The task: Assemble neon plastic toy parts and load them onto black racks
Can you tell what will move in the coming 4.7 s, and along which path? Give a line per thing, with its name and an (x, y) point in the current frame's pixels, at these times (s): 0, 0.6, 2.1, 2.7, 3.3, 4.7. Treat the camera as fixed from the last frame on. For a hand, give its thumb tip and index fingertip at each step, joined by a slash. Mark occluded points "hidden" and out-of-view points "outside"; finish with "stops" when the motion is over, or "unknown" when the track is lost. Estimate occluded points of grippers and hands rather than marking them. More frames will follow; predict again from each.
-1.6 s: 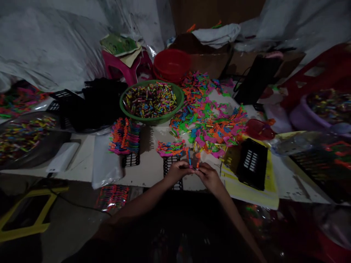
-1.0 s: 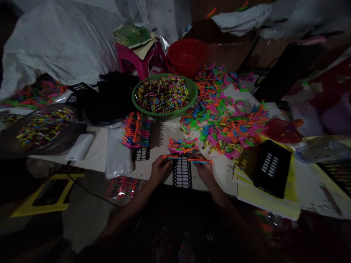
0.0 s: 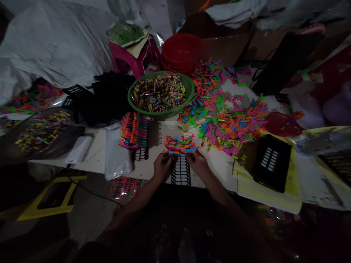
green and pink toy gun: hidden hidden hidden (207, 153) (171, 169) (173, 154)
pink and orange toy gun: hidden hidden hidden (224, 144) (212, 163) (189, 153)
left hand: (171, 157)/(170, 156) (172, 156)/(170, 157) (192, 164)/(196, 161) (205, 159)/(203, 161) (174, 169)/(175, 164) (171, 158)/(170, 158)
right hand: (188, 155)/(188, 153) (187, 155)/(186, 153) (202, 152)/(203, 153) (220, 149)/(224, 150) (198, 164)/(198, 163) (188, 159)/(187, 158)

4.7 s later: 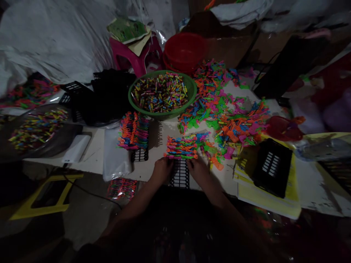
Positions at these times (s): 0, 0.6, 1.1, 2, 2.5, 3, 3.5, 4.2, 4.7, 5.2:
bright green toy gun: hidden hidden (211, 149) (210, 166) (196, 186) (158, 169) (152, 163) (172, 160) stops
orange toy gun: hidden hidden hidden (219, 162) (220, 167) (207, 162) (215, 163) (195, 159) stops
left hand: (172, 160)/(171, 160) (173, 160)/(171, 162) (179, 168)/(176, 171) (215, 182)/(212, 178) (192, 195)/(191, 189) (153, 171)/(151, 171) (153, 170)/(152, 168) (169, 162)/(168, 162) stops
right hand: (189, 161)/(187, 160) (188, 160)/(188, 159) (200, 155)/(202, 153) (220, 171)/(214, 171) (225, 151)/(228, 155) (207, 165)/(209, 166) (212, 161)/(212, 163) (190, 165)/(189, 165) stops

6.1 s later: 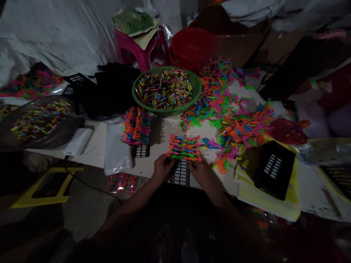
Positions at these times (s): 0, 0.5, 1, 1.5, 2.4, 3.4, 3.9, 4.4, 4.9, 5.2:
blue and magenta toy gun: (211, 143) (211, 143) (210, 144) (197, 170) (165, 166) (171, 161) (165, 160) (169, 161) (175, 159) (176, 159)
green and orange toy gun: hidden hidden hidden (222, 164) (202, 163) (193, 158) stops
left hand: (174, 160)/(172, 160) (174, 160)/(174, 159) (176, 170)/(177, 169) (197, 186)/(197, 185) (172, 165)/(169, 164) (176, 163)/(172, 162) (173, 162)/(169, 161) (174, 163)/(171, 163) stops
right hand: (190, 161)/(190, 162) (189, 162)/(189, 161) (206, 150)/(203, 146) (205, 186)/(198, 181) (192, 168)/(189, 165) (191, 163)/(189, 159) stops

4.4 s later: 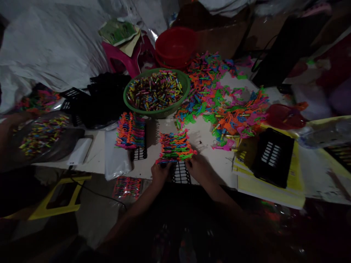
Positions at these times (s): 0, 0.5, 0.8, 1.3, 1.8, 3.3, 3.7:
black slotted rack with neon toys: (179, 159) (179, 159) (179, 159) (179, 159) (178, 159) (174, 150) (174, 150)
pink toy gun: hidden hidden hidden hidden hidden (207, 153) (171, 159)
orange and blue toy gun: hidden hidden hidden hidden hidden (221, 143) (206, 143)
left hand: (171, 161)/(168, 162) (172, 161)/(169, 161) (173, 161)/(169, 160) (170, 161)/(170, 165) (178, 174)/(175, 168) (203, 176)/(206, 174) (174, 166)/(175, 162)
right hand: (187, 160)/(186, 158) (186, 161)/(186, 161) (186, 160)/(186, 159) (185, 159)/(185, 158) (210, 145)/(210, 141) (213, 153)/(214, 155) (203, 155)/(200, 155)

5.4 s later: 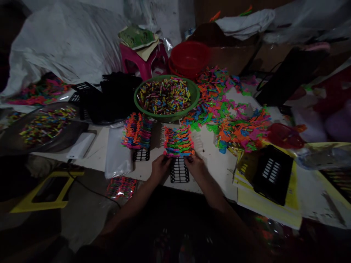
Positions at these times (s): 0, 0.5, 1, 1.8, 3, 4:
orange toy gun: hidden hidden hidden (205, 155) (170, 162) (171, 162)
orange and blue toy gun: hidden hidden hidden (220, 145) (191, 161) (187, 162)
left hand: (171, 159)/(169, 159) (171, 157)/(169, 159) (173, 162)/(172, 163) (208, 163)/(203, 162) (172, 166)/(170, 165) (170, 165)/(168, 165)

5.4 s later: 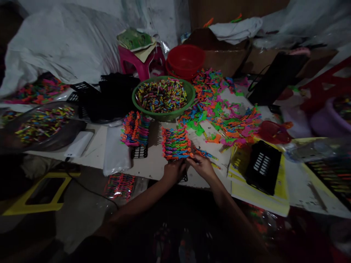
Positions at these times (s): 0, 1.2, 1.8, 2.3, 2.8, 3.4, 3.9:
black slotted rack with neon toys: (176, 154) (176, 146) stops
green and blue toy gun: (206, 163) (206, 163) (206, 163) (200, 156) (170, 158) (170, 152) (170, 150)
blue toy gun with orange barrel: (205, 154) (205, 154) (207, 150) (218, 151) (202, 150) (187, 149) (186, 149)
left hand: (184, 165)/(184, 159) (183, 169)/(185, 161) (183, 166)/(187, 165) (211, 170)/(204, 167) (170, 164)/(170, 165) (168, 156)/(169, 157) (169, 156)/(167, 154)
right hand: (188, 159)/(187, 158) (212, 161)/(213, 158) (208, 158)/(212, 159) (217, 158)/(218, 159) (193, 154)/(194, 157) (183, 153)/(184, 153) (183, 153)/(183, 153)

